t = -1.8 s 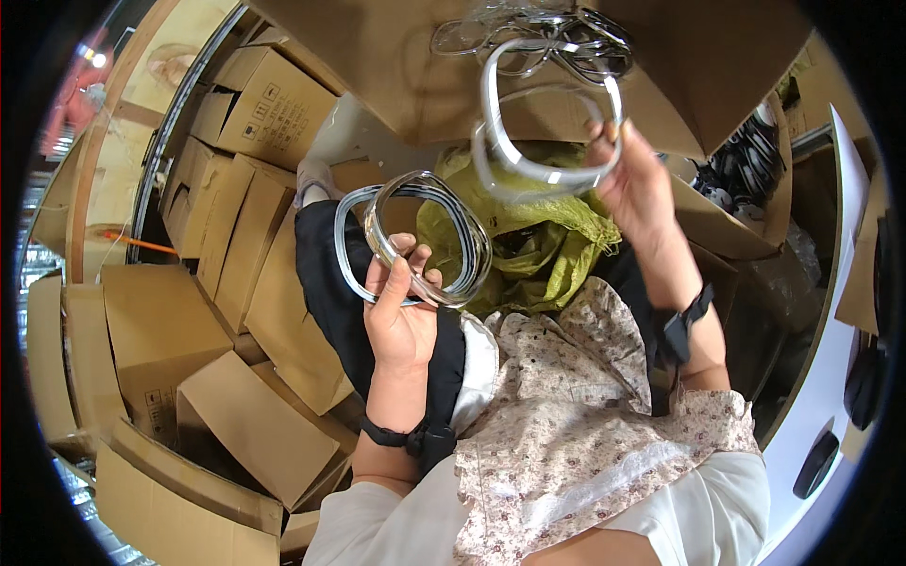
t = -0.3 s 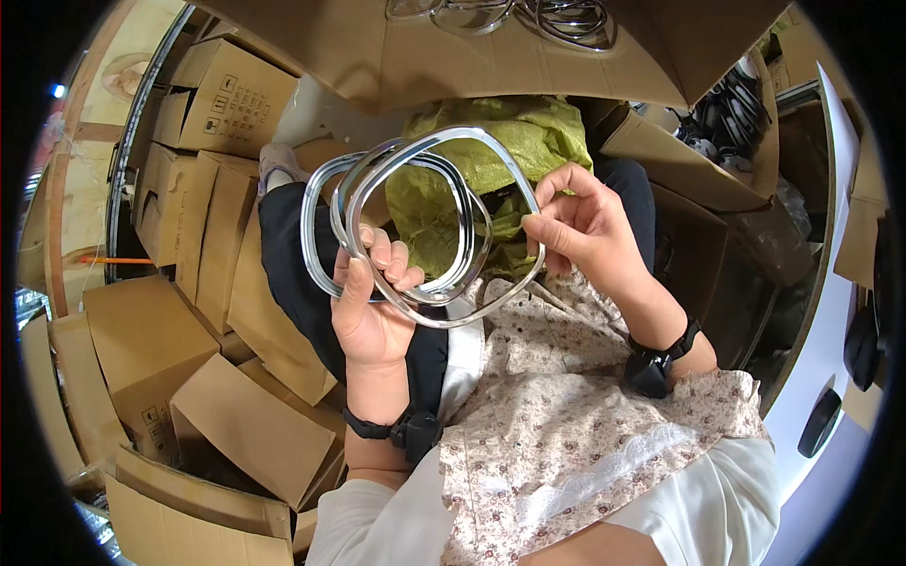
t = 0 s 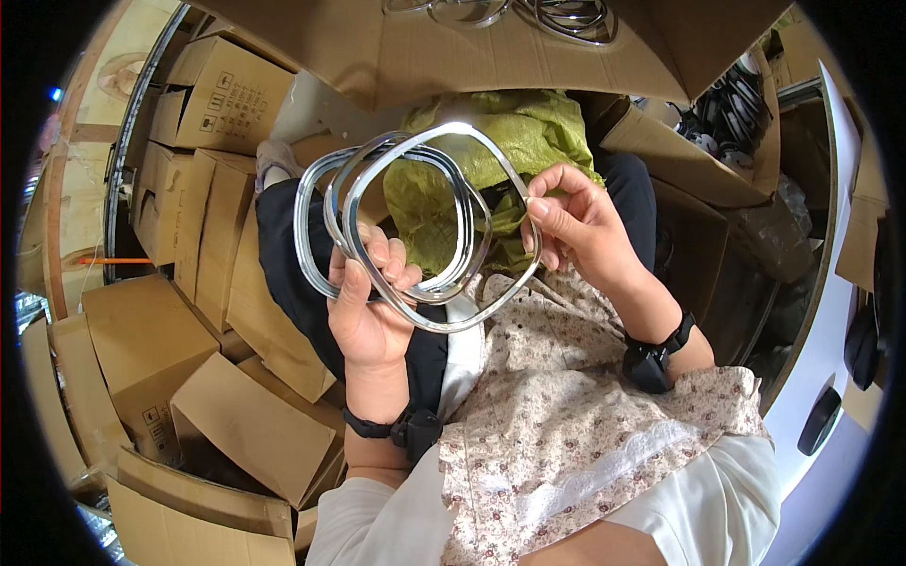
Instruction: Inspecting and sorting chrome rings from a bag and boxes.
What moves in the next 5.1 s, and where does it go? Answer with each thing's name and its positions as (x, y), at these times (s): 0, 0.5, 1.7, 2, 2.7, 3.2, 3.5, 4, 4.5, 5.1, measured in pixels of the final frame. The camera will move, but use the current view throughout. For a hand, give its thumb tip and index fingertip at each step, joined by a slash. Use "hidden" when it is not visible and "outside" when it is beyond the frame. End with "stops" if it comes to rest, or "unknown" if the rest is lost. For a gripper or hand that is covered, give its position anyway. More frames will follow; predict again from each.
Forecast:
chrome rounded-square ring: (443, 226) (436, 222) (485, 232) (489, 233) (495, 229) (479, 268) (461, 268) (467, 262) (471, 257) (481, 263)
chrome rounded-square ring: (408, 218) (399, 217) (430, 213) (430, 215) (426, 206) (444, 236) (436, 242) (418, 228) (427, 230) (433, 233)
chrome rounded-square ring: (382, 224) (378, 222) (405, 225) (407, 226) (397, 226) (424, 232) (412, 234) (397, 229) (405, 229) (410, 234)
left hand: (348, 266)/(361, 235) (342, 255)/(352, 221) (405, 281)/(399, 250) (417, 281)/(408, 251) (433, 296)/(426, 268) (412, 243)/(428, 221) (370, 231)/(401, 213) (365, 234)/(378, 208) (378, 241)/(383, 213) (389, 243)/(396, 216)
right hand: (536, 200)/(534, 200) (534, 193)/(529, 195) (487, 151)/(497, 148) (491, 157)/(505, 153) (557, 159)/(527, 143) (502, 194)/(484, 199) (523, 197)/(505, 212) (557, 191)/(525, 193) (558, 184)/(532, 184) (546, 186)/(524, 190)

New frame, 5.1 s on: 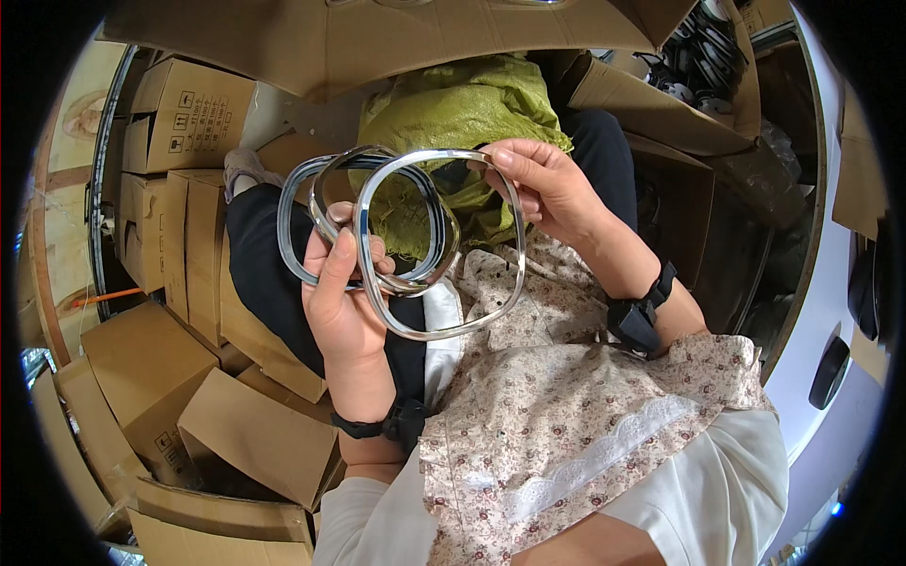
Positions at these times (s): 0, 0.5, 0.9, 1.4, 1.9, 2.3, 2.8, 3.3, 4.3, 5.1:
chrome rounded-square ring: (440, 243) (468, 197) (575, 131) (517, 143) (510, 166) (510, 177) (528, 159) (530, 150) (564, 126) (585, 124)
chrome rounded-square ring: (385, 219) (371, 207) (404, 218) (411, 218) (423, 221) (420, 220) (419, 213) (422, 208) (437, 201) (491, 175)
chrome rounded-square ring: (361, 224) (350, 212) (378, 212) (385, 214) (371, 225) (363, 230) (355, 232) (342, 224) (323, 227) (359, 248)
left hand: (340, 236)/(346, 208) (321, 230)/(345, 205) (306, 253)/(334, 215) (297, 248)/(335, 207) (316, 236)/(344, 206) (315, 234)/(341, 208) (320, 237)/(340, 208) (340, 257)/(354, 226) (352, 256)/(356, 226) (289, 232)/(333, 232)
right hand: (501, 152)/(480, 161) (545, 119)/(527, 140) (547, 119)/(534, 129) (502, 151)/(484, 156) (497, 155)/(484, 162) (497, 155)/(482, 166) (501, 162)/(482, 158) (502, 158)/(484, 153) (519, 153)/(503, 135) (574, 135)/(549, 83)

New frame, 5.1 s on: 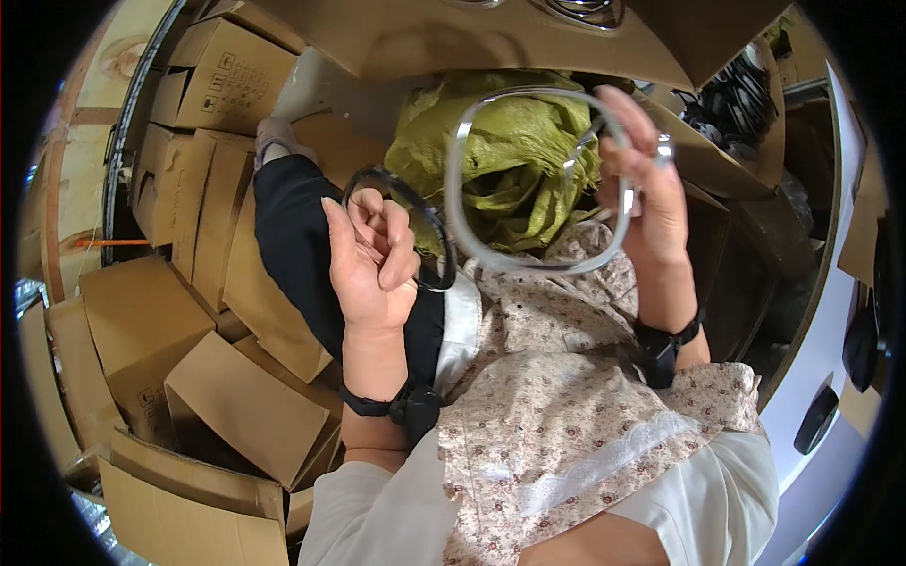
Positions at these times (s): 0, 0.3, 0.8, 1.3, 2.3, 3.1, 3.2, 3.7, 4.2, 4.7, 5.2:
chrome rounded-square ring: (630, 149) (630, 145) (569, 164) (571, 174) (550, 209) (562, 196) (563, 190) (573, 185) (582, 185) (552, 205) (545, 215)
chrome rounded-square ring: (538, 181) (547, 189) (528, 238) (523, 239) (509, 271) (519, 248) (522, 241) (523, 245) (534, 242) (512, 258) (509, 264)
chrome rounded-square ring: (399, 229) (422, 229) (467, 250) (471, 177) (453, 200) (456, 190) (455, 189) (467, 190) (477, 187) (460, 193) (455, 193)
left hand: (330, 202)/(377, 209) (317, 235)/(366, 299) (508, 344)/(468, 331) (455, 273)/(413, 222) (375, 227)/(381, 191) (391, 238)/(383, 197) (390, 241)/(381, 199) (394, 229)/(401, 201) (392, 225)/(406, 206) (388, 232)/(394, 208) (392, 240)/(402, 212)
right hand: (620, 156)/(602, 105) (593, 168)/(570, 148) (552, 202)/(530, 201) (571, 182)/(553, 190) (554, 189)/(530, 206) (554, 192)/(526, 204) (555, 193)/(528, 204) (570, 203)/(531, 205) (585, 191)/(532, 186) (565, 179)/(530, 190) (556, 188)/(536, 209)

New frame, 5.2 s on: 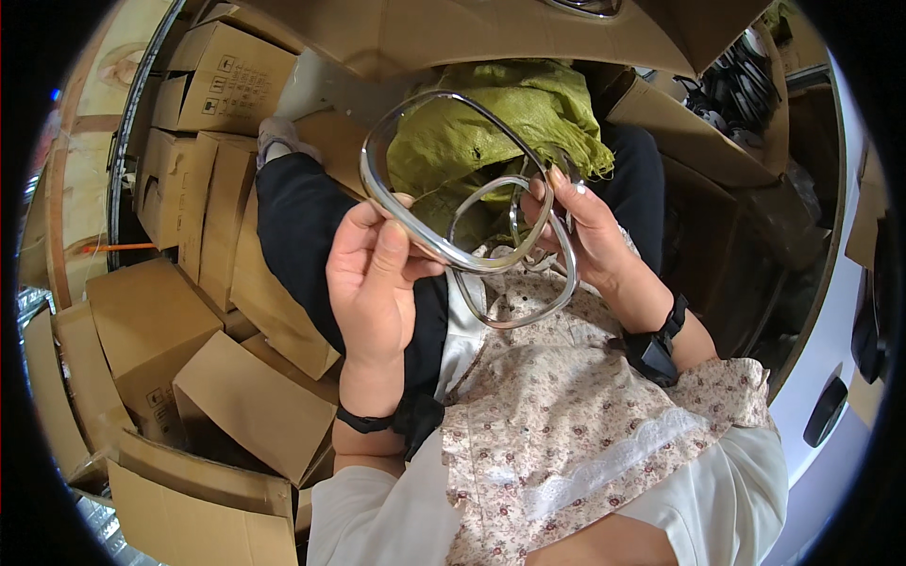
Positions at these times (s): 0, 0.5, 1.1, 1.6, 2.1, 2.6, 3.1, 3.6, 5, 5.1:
chrome rounded-square ring: (548, 202) (565, 186) (583, 175) (567, 131) (558, 166) (506, 194) (479, 204) (469, 207) (455, 215) (454, 217)
chrome rounded-square ring: (512, 252) (511, 238) (500, 227) (440, 211) (449, 203) (460, 201) (441, 201) (435, 197) (438, 202) (437, 205)
chrome rounded-square ring: (456, 181) (457, 176) (496, 199) (420, 205) (417, 205) (430, 203) (416, 208) stops
left hand: (392, 228)/(402, 200) (375, 222)/(388, 193) (385, 223)/(389, 184) (345, 222)/(371, 210) (387, 212)/(412, 190) (383, 212)/(403, 206) (349, 214)/(381, 208) (337, 216)/(375, 208) (314, 229)/(388, 215) (315, 230)/(390, 216)
right hand: (559, 175)/(539, 196) (572, 175)/(549, 203) (618, 189)/(596, 219) (566, 183)/(531, 184) (674, 134)/(664, 214) (620, 149)/(560, 159) (593, 156)/(526, 180) (578, 165)/(529, 187) (557, 186)/(531, 215) (557, 186)/(531, 216)

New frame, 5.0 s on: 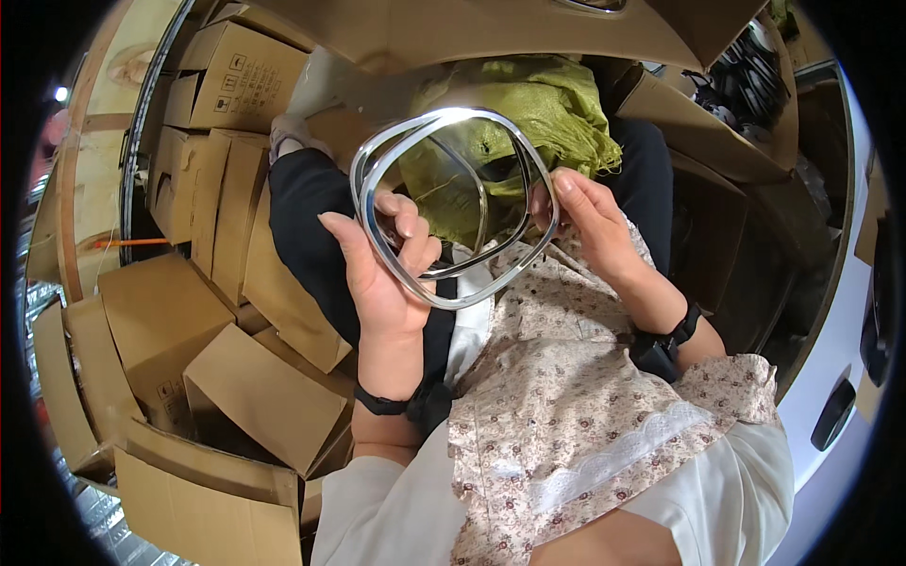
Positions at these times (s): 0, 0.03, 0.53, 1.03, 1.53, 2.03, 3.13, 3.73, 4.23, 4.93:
chrome rounded-square ring: (459, 208) (458, 210) (468, 217) (466, 243) (469, 253) (469, 256) (476, 245) (474, 248) (480, 244) (518, 254)
chrome rounded-square ring: (442, 195) (440, 198) (439, 199) (430, 207) (448, 203) (452, 203) (457, 197) (455, 199) (475, 203) (535, 237)
chrome rounded-square ring: (420, 202) (419, 205) (416, 206) (407, 209) (424, 205) (430, 204) (435, 204) (433, 206) (458, 216) (529, 220)
left hand: (322, 222)/(393, 208) (322, 223)/(395, 209) (335, 228)/(393, 234) (326, 246)/(369, 257) (341, 251)/(385, 243) (343, 248)/(395, 234) (340, 221)/(382, 235) (340, 232)/(379, 245) (348, 224)/(395, 242) (384, 219)/(486, 254)
right hand: (560, 178)/(536, 208) (560, 179)/(535, 209) (562, 183)/(546, 213) (565, 196)/(549, 216) (581, 204)/(541, 212) (593, 201)/(553, 201) (589, 226)/(562, 220) (594, 249)/(551, 203) (592, 229)/(558, 206) (613, 227)/(583, 223)

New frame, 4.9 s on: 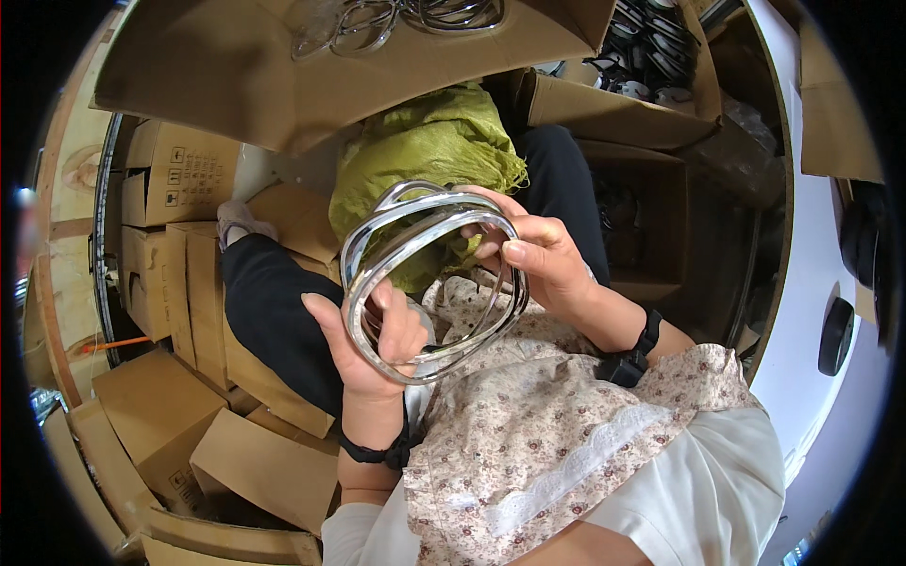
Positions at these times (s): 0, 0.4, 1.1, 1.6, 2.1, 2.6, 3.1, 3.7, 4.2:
chrome rounded-square ring: (436, 294) (458, 271) (336, 39) (342, 57) stops
chrome rounded-square ring: (432, 280) (463, 263) (630, 203) hidden hidden hidden hidden hidden hidden
chrome rounded-square ring: (422, 266) (456, 253) (645, 189) hidden hidden hidden hidden hidden hidden
bunch of chrome rings: hidden hidden hidden hidden (433, 196) (420, 196) (404, 196) (406, 233) (429, 284)
left hand: (300, 296)/(388, 307) (401, 277)/(369, 222) (314, 71)/(300, 75) (383, 149)/(377, 144) (407, 165)/(398, 150) (413, 164)/(409, 149) (393, 174)/(396, 171) (451, 301)/(440, 275) (358, 287)/(328, 255)
right hand: (510, 249)/(482, 252) (531, 197)/(497, 224) (656, 199)/(651, 195) (524, 191)/(507, 179) (453, 144)/(451, 129) (458, 152)/(454, 143) (432, 146)/(435, 145) (467, 224)/(444, 208) (499, 235)/(469, 218)

